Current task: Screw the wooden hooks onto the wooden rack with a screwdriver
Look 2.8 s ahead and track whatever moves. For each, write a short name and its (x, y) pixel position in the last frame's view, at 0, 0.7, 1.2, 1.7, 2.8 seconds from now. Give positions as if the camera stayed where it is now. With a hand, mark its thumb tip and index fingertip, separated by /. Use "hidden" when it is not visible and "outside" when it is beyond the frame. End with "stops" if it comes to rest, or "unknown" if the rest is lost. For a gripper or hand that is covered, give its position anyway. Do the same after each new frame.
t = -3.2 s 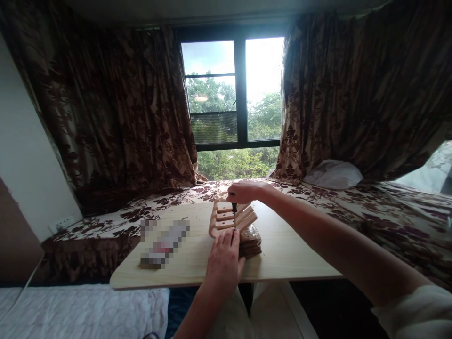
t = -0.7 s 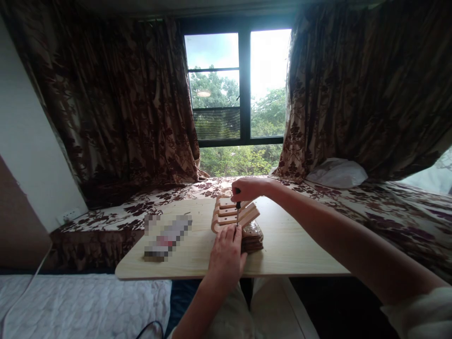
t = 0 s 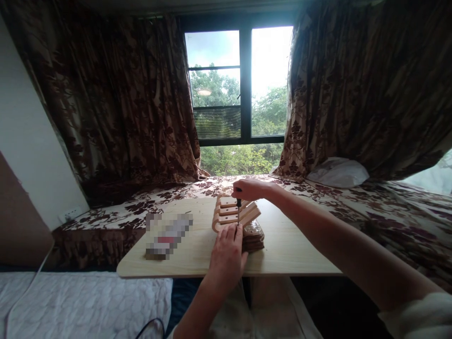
left hand: (244, 252)/(241, 226) (243, 252)/(242, 226) (242, 252)/(241, 226) (242, 252)/(241, 226) (241, 241)/(242, 223)

